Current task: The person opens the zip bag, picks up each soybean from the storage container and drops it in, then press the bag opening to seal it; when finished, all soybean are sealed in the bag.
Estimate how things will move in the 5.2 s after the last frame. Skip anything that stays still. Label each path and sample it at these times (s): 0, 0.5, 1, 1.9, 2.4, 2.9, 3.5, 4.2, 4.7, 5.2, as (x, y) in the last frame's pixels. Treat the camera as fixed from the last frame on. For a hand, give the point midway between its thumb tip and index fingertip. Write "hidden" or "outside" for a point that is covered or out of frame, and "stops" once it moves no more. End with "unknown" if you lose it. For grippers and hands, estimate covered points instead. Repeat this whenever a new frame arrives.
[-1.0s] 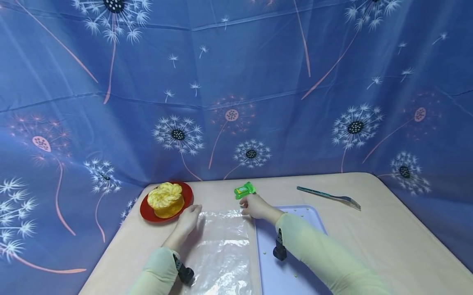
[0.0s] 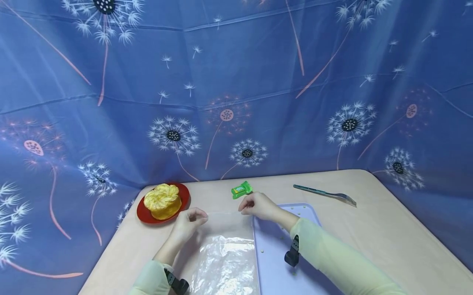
left hand: (210, 220) (209, 225) (221, 222) (222, 226) (223, 231) (225, 241) (226, 244) (219, 223) stops
right hand: (244, 213) (232, 221) (232, 221) (232, 223) (232, 219) (236, 214) (237, 213) (235, 213) (235, 214) (248, 214)

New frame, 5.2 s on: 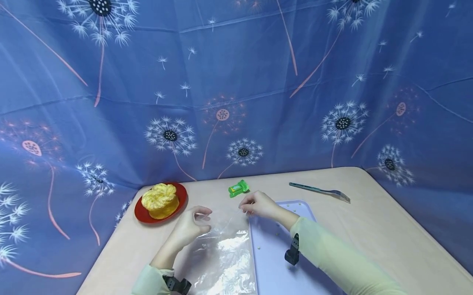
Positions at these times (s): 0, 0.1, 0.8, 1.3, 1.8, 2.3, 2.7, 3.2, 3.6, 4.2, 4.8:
soybean: (259, 247) (259, 247) (258, 245) (257, 244) (237, 212) (223, 213) hidden hidden hidden hidden hidden
soybean: hidden hidden (268, 217) (268, 217) (268, 217) (268, 217) (268, 217) (268, 217) (268, 217) (265, 215) (244, 202)
right hand: (244, 211) (248, 215) (262, 251) (260, 246) (243, 214) (228, 215) (237, 204) (269, 208) (271, 217) (270, 215) (249, 204)

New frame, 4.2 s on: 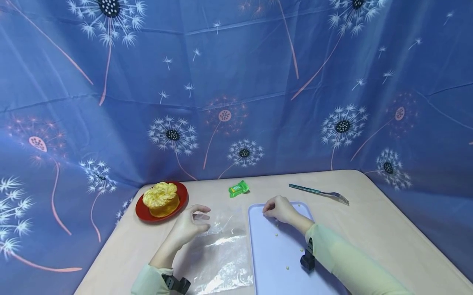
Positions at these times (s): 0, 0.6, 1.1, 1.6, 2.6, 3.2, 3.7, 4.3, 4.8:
soybean: (265, 215) (245, 202) (228, 207) (220, 222) (220, 222) (220, 222) (220, 222) (220, 222) hidden
soybean: (279, 214) (279, 214) (279, 214) (279, 214) (279, 214) (277, 211) (258, 202) (227, 206) (219, 223)
right hand: (270, 215) (249, 204) (233, 209) (240, 199) (282, 212) (282, 212) (263, 203) (231, 208) (246, 196)

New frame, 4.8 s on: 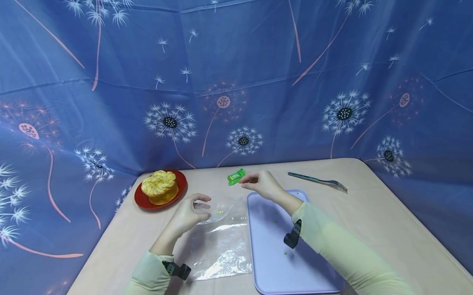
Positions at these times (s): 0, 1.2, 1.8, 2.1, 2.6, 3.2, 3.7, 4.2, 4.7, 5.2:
soybean: hidden (276, 196) (267, 189) (251, 187) (225, 196) (222, 212) hidden hidden hidden hidden
soybean: (286, 195) (286, 195) (286, 195) (286, 195) (286, 195) hidden hidden (286, 195) (285, 193) (258, 191)
right hand: (245, 185) (282, 197) (272, 190) (255, 189) (229, 198) (253, 188) (287, 190) (291, 194) (290, 195) (263, 192)

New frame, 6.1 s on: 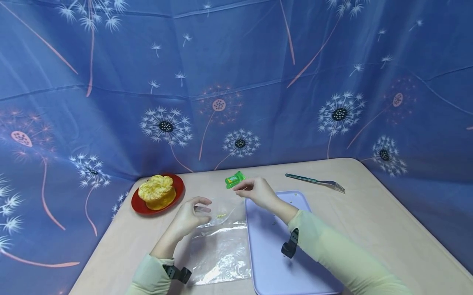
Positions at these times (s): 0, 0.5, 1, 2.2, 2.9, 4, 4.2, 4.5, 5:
soybean: (291, 201) (290, 201) (290, 201) (241, 197) (222, 216) hidden hidden hidden hidden
right hand: (240, 193) (287, 191) (295, 201) (245, 198) (237, 199) (300, 193) (300, 193) (300, 194) (293, 195)

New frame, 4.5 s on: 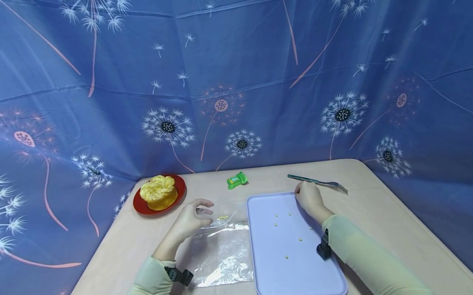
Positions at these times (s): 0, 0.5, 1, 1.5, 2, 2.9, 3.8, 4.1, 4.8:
soybean: (296, 194) (290, 195) (253, 194) (225, 217) hidden hidden hidden hidden hidden
soybean: (276, 216) (276, 216) hidden hidden hidden (275, 215) (236, 201) (227, 206) (224, 219)
right hand: (302, 196) (296, 196) (258, 196) (235, 203) (266, 201) (280, 218) (241, 203) (231, 208) (281, 203)

